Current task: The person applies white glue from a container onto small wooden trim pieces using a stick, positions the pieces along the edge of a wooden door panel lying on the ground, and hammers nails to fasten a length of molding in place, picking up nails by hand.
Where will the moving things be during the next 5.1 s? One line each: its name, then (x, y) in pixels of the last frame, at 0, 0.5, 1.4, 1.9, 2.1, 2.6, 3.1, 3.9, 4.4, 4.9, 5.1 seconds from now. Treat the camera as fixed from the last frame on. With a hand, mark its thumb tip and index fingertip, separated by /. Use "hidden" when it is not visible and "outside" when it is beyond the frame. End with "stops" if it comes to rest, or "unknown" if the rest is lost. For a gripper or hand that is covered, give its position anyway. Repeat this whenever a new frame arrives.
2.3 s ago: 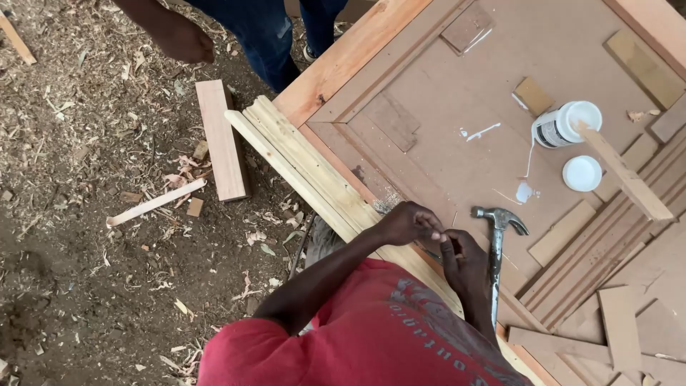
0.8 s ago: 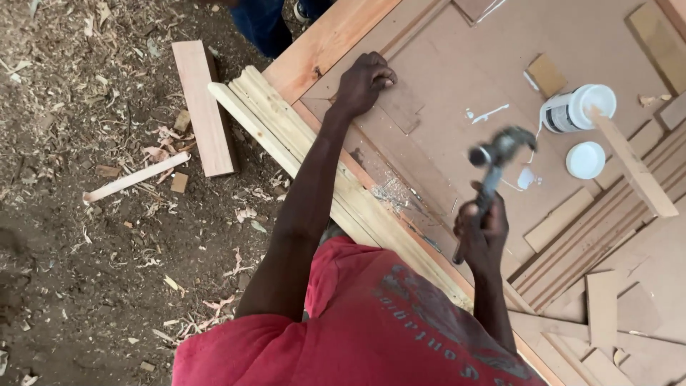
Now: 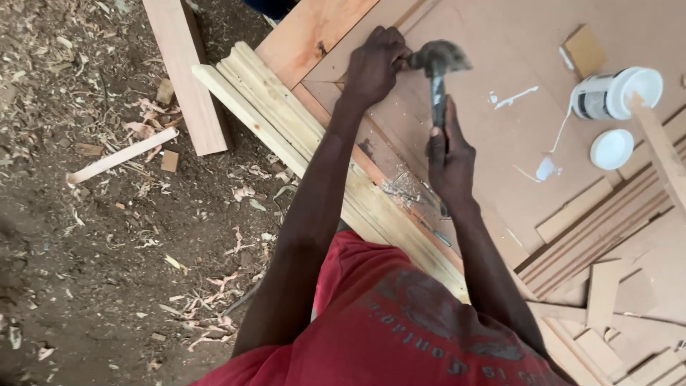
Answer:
metal claw hammer: (438, 107) (503, 102) (452, 96) (503, 63) (474, 78) (439, 79) (462, 70) (532, 91) (587, 73) (493, 72) (564, 77)
left hand: (400, 62)/(402, 64) (404, 40)/(419, 28) (397, 40)/(412, 37) (396, 38)/(410, 36) (398, 34)/(411, 35) (402, 34)/(404, 36) (398, 31)/(409, 29) (395, 26)/(413, 7) (384, 14)/outside stops
right hand: (437, 129)/(452, 98) (481, 138)/(520, 104) (448, 117)/(464, 90) (497, 80)/(521, 34) (476, 129)/(476, 61) (442, 100)/(453, 69) (460, 96)/(475, 68) (499, 123)/(542, 105) (550, 104)/(608, 77) (480, 105)/(509, 72) (520, 112)/(582, 86)

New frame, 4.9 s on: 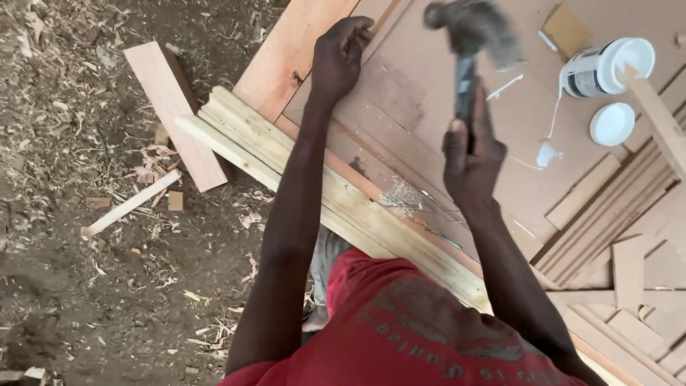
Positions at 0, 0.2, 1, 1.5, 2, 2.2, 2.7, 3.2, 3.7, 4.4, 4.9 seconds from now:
metal claw hammer: (465, 91) (534, 92) (518, 248) (556, 309) (575, 318) (574, 317) (570, 322) (564, 322) (569, 312) stops
left hand: (349, 41)/(370, 22) (347, 42)/(368, 22) (370, 69)/(363, 72) (439, 215)/(448, 211) (453, 212)/(455, 210) (457, 211)/(457, 212) (484, 208)/(484, 206) (463, 199)/(470, 185) (456, 209)/(462, 204) (418, 206)/(425, 202) (418, 199)/(429, 201)
right hand: (459, 123)/(483, 86) (499, 130)/(558, 94) (506, 255)/(509, 241) (534, 310)/(537, 296) (542, 313)/(544, 302) (542, 313)/(543, 303) (542, 314)/(545, 306) (540, 315)/(542, 306) (562, 295)/(558, 306) (484, 205)/(486, 202) (537, 233)/(543, 216)

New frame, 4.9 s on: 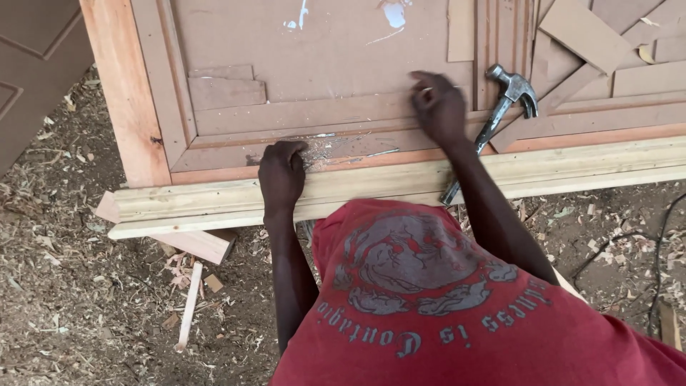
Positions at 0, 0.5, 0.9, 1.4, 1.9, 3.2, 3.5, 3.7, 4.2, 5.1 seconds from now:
wide rectangular brown trim piece: (585, 34) (579, 28) (562, 37) (333, 104) (311, 128) (301, 129) (326, 111) (342, 105) (342, 120) (336, 65)
left hand: (296, 153)/(307, 147) (273, 168)/(280, 156) (298, 150)/(302, 148) (337, 119)/(356, 120) (311, 143)/(330, 134) (299, 140)/(317, 130) (322, 125)/(338, 114) (328, 118)/(353, 107) (325, 135)/(355, 123) (316, 70)/(343, 64)
right hand: (422, 92)/(412, 74) (562, 64)/(600, 24) (561, 45)/(595, 48) (458, 58)/(448, 59) unknown

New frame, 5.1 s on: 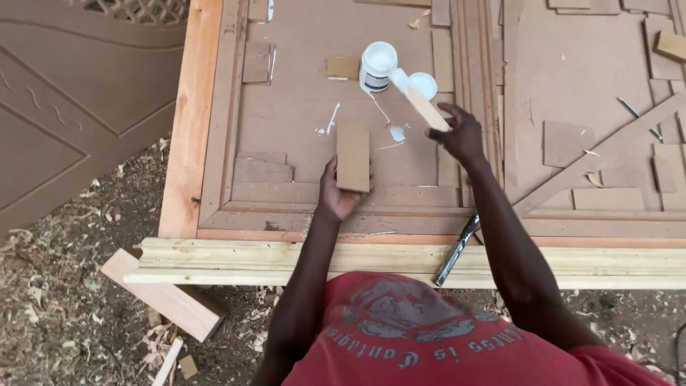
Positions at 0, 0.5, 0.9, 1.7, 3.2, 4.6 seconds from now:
long wooden glue stick: (427, 109) (419, 154) (413, 134) (402, 154) (409, 188) (392, 84)
wide rectangular brown trim piece: (353, 157) (365, 140) (353, 150) (357, 170) (366, 164) (307, 191)
left hand: (338, 156)/(358, 155) (346, 144)/(367, 147) (334, 153)/(357, 155) (333, 173)/(359, 173) (349, 167)/(367, 160) (286, 207)/(307, 191)
right hand: (432, 133)/(440, 105) (427, 160)/(416, 156) (423, 155)/(423, 141) (415, 171)/(410, 154) (414, 198)/(411, 184) (386, 76)/(382, 74)

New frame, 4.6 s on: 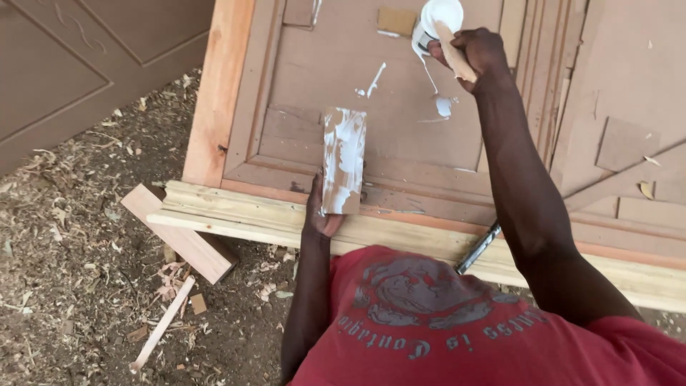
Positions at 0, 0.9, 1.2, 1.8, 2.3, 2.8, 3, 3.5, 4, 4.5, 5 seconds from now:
long wooden glue stick: (456, 54) (433, 70) stops
wide rectangular brown trim piece: (343, 161) (421, 166) (443, 153) (499, 127) (487, 119) (472, 114) (474, 113) (478, 117) (480, 117) (473, 118) (431, 137)
narrow tan trim strip: hidden (497, 132) (515, 130) (577, 146) (543, 141) (505, 130) (503, 129) (505, 129) (504, 129) (506, 131) (499, 133)
left hand: (319, 174)/(342, 160) (412, 157)/(426, 166) (441, 145)/(448, 154) (523, 135)/(491, 121) (507, 134)/(475, 119) (494, 117)/(463, 109) (493, 118)/(464, 110) (497, 120)/(469, 115) (498, 122)/(471, 116) (490, 125)/(463, 118) (430, 132)/(435, 140)
right hand: (453, 43)/(448, 41) (482, 163)/(504, 152) (515, 160)/(521, 147) (582, 179)/(597, 168) (547, 169)/(559, 156) (498, 157)/(506, 142) (488, 155)/(500, 145) (495, 156)/(491, 168) (492, 160)/(494, 171) (488, 159)/(500, 151) (515, 88)/(502, 91)

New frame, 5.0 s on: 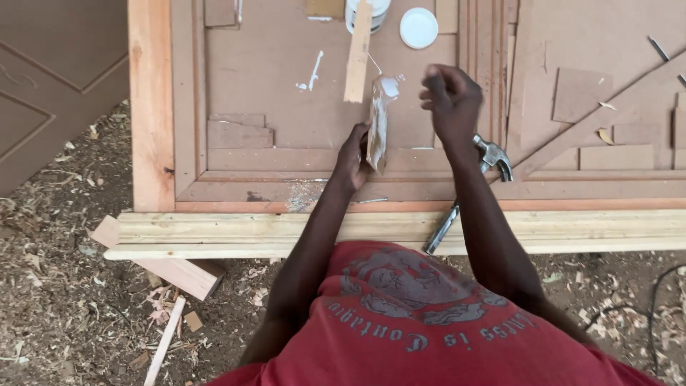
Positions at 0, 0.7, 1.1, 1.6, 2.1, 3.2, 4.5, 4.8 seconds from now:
long wooden glue stick: (359, 51) outside outside (461, 101) (453, 151) (460, 158) (445, 147) (430, 157)
wide rectangular brown trim piece: (376, 124) (348, 130) (347, 124) (352, 109) (374, 116) (355, 100) stops
narrow tan trim strip: (441, 120) (441, 120) (441, 120) (441, 120) (441, 120) (441, 120) (402, 111) (399, 123)
left hand: (370, 121)/(378, 128) (343, 126)/(352, 131) (339, 119)/(347, 123) (340, 104)/(361, 110) (362, 114)/(379, 123) (415, 85)/(421, 74) (368, 115)/(365, 98) (373, 115)/(370, 99)
right hand: (431, 69)/(425, 72) outside (419, 0)/outside (461, 114)/(469, 101) (454, 180)/(459, 169) (460, 169)/(466, 160) (449, 173)/(450, 158) (437, 188)/(438, 171)

